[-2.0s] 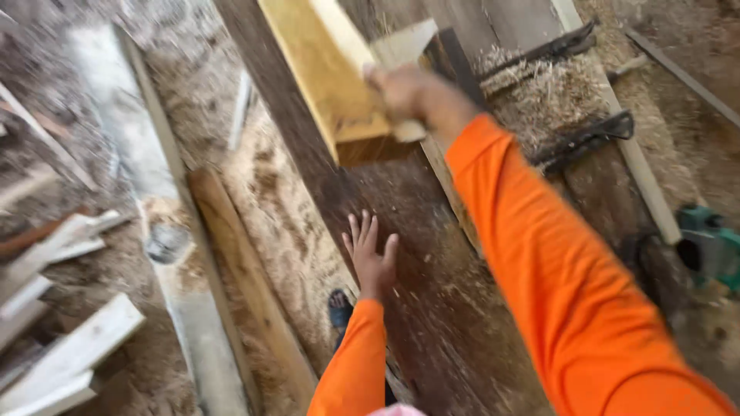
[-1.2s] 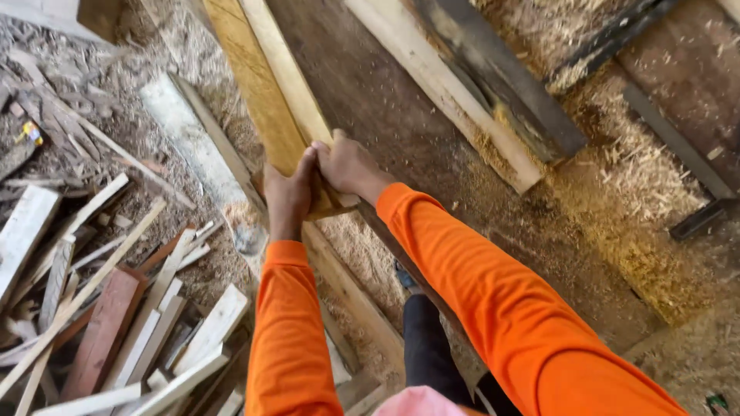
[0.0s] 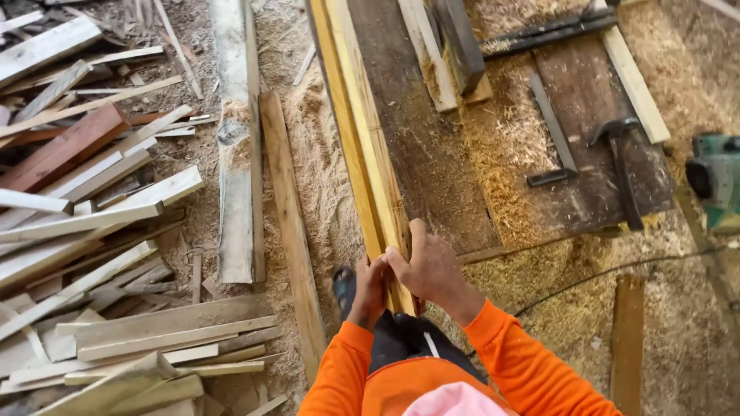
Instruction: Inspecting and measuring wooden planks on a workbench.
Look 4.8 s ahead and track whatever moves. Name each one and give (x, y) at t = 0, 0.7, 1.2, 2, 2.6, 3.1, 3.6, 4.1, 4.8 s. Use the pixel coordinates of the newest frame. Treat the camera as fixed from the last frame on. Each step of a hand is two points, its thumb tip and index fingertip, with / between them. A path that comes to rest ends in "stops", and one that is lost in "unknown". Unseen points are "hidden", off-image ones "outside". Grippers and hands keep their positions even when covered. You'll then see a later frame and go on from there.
long grooved wooden plank: (356, 121) (316, 153) (316, 158) (336, 166) (385, 215) (410, 222) (417, 183) (352, 88) (354, 73)
left hand: (383, 256)/(389, 246) (354, 343)/(352, 322) (345, 359)/(334, 338) (369, 356)/(365, 338) (353, 346)/(346, 332) (303, 361)/(297, 357) (311, 333)/(305, 334) (302, 303)/(300, 309) (278, 223)/(282, 230)
right hand: (390, 250)/(411, 235) (357, 343)/(373, 321) (352, 356)/(364, 334) (354, 291)/(358, 276) (394, 262)/(399, 244) (421, 279)/(432, 257) outside/(515, 396) (383, 173)/(416, 147) (395, 222)/(408, 220)

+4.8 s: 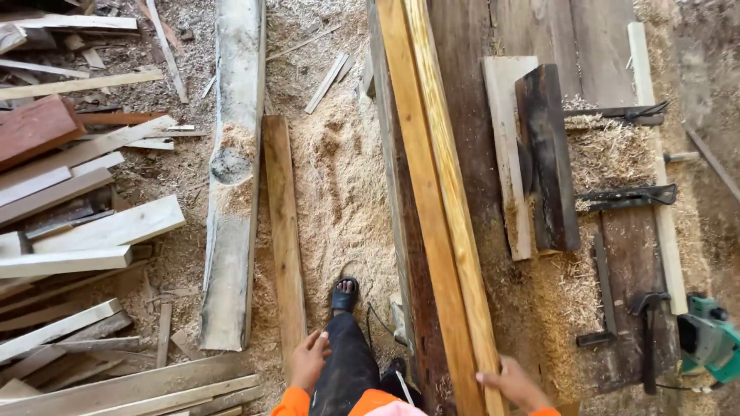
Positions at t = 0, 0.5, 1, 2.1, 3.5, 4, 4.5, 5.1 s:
long grooved wooden plank: (430, 162) (402, 196) (407, 237) (430, 310) (457, 245) (498, 202) (525, 204) (539, 201)
metal try square with black handle: (606, 298) (606, 298) (606, 298) (606, 298) (606, 298) (601, 331) (638, 284) (618, 231)
left hand: (325, 333)/(321, 331) (408, 276)/(414, 283) (446, 326)/(444, 328) (463, 373)/(443, 368) (476, 218)/(441, 199) (520, 220)/(489, 194) (530, 215)/(501, 195) (548, 214)/(513, 191)

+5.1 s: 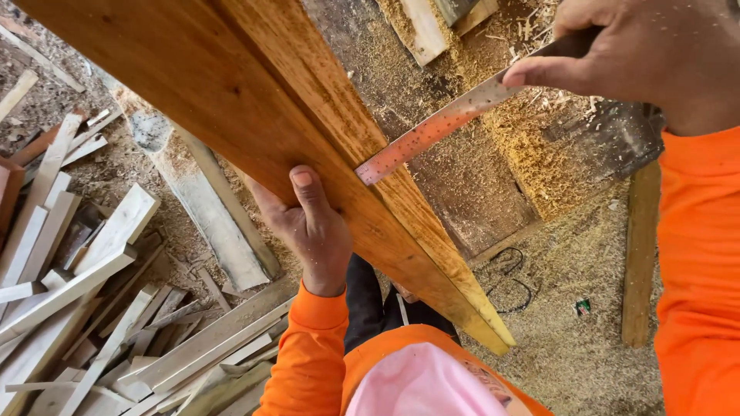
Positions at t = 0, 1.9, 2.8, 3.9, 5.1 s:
long grooved wooden plank: (301, 139) (351, 193) (328, 182) (380, 145) (352, 129)
metal try square with black handle: (491, 92) hidden (632, 90) stops
left hand: (296, 172)/(259, 142) (349, 181)/(251, 158) (343, 194)/(272, 153) (381, 143)/(314, 112) (381, 158)/(318, 146)

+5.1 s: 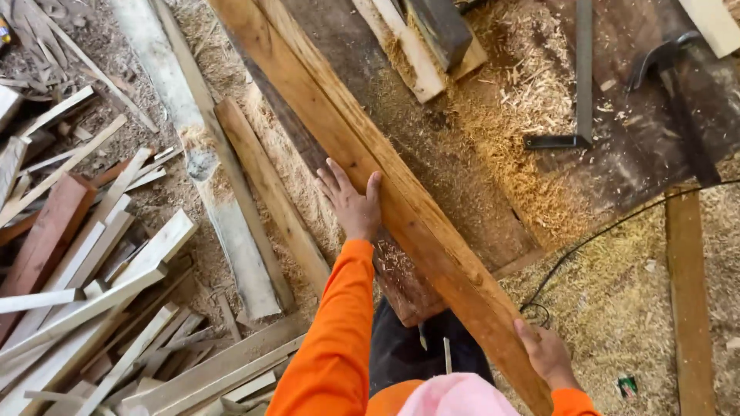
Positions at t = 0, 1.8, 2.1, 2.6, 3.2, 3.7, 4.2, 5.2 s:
long grooved wooden plank: (358, 156) (353, 243) (340, 247) (333, 255) (400, 290) (398, 305) (382, 329) (358, 326)
left hand: (376, 175)/(326, 163) (363, 303)/(381, 286) (344, 288)/(356, 280) (467, 393)/(470, 375) (482, 365)/(477, 348) outside outside outside
right hand: (518, 324)/(519, 330) outside/(569, 407) (498, 407)/(516, 395) (455, 369)/(476, 362) (573, 409)/(567, 391) (533, 413)/(528, 399) (561, 404)/(568, 404) (555, 408)/(558, 405)

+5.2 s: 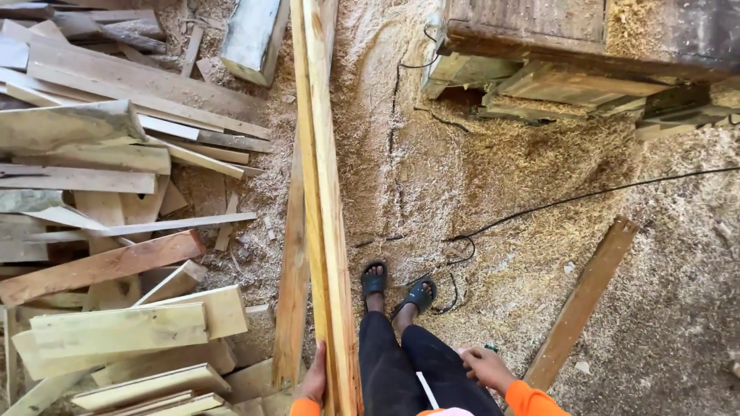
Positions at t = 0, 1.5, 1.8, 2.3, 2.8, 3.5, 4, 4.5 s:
long grooved wooden plank: (323, 185) (317, 211) (332, 108) stops
shorter brown plank with tenon end: (580, 306) (580, 306) (580, 306) (580, 306) (580, 306) (590, 330) (581, 330) (579, 318)
left hand: (318, 341)/(336, 349) (297, 354)/(283, 367) (303, 340)/(293, 352) (416, 294)/(403, 298) outside/(522, 389) unknown
right hand: (460, 351)/(460, 357) outside (492, 403)/(492, 411) outside outside (598, 382)/(612, 385) (585, 375)/(600, 379) (588, 388)/(606, 385)

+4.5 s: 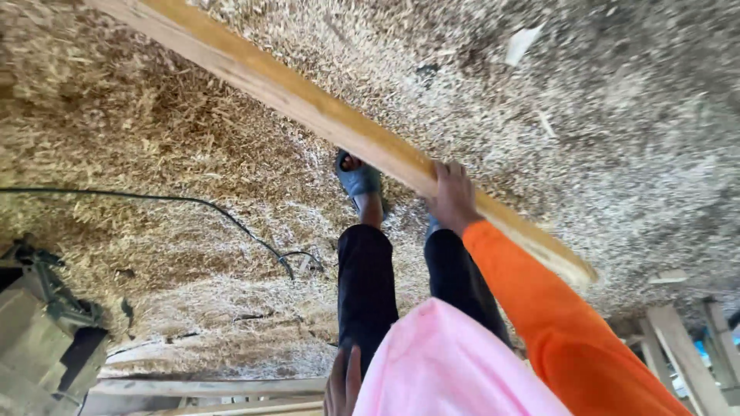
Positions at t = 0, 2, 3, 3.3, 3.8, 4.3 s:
shorter brown plank with tenon end: (341, 125) outside outside outside (592, 251) (648, 244)
left hand: (379, 390)/(355, 362) outside outside (397, 407)/(419, 377) (437, 383)/(424, 367) outside
right hand: (430, 199)/(439, 159) outside outside outside (639, 302)/(639, 337) outside

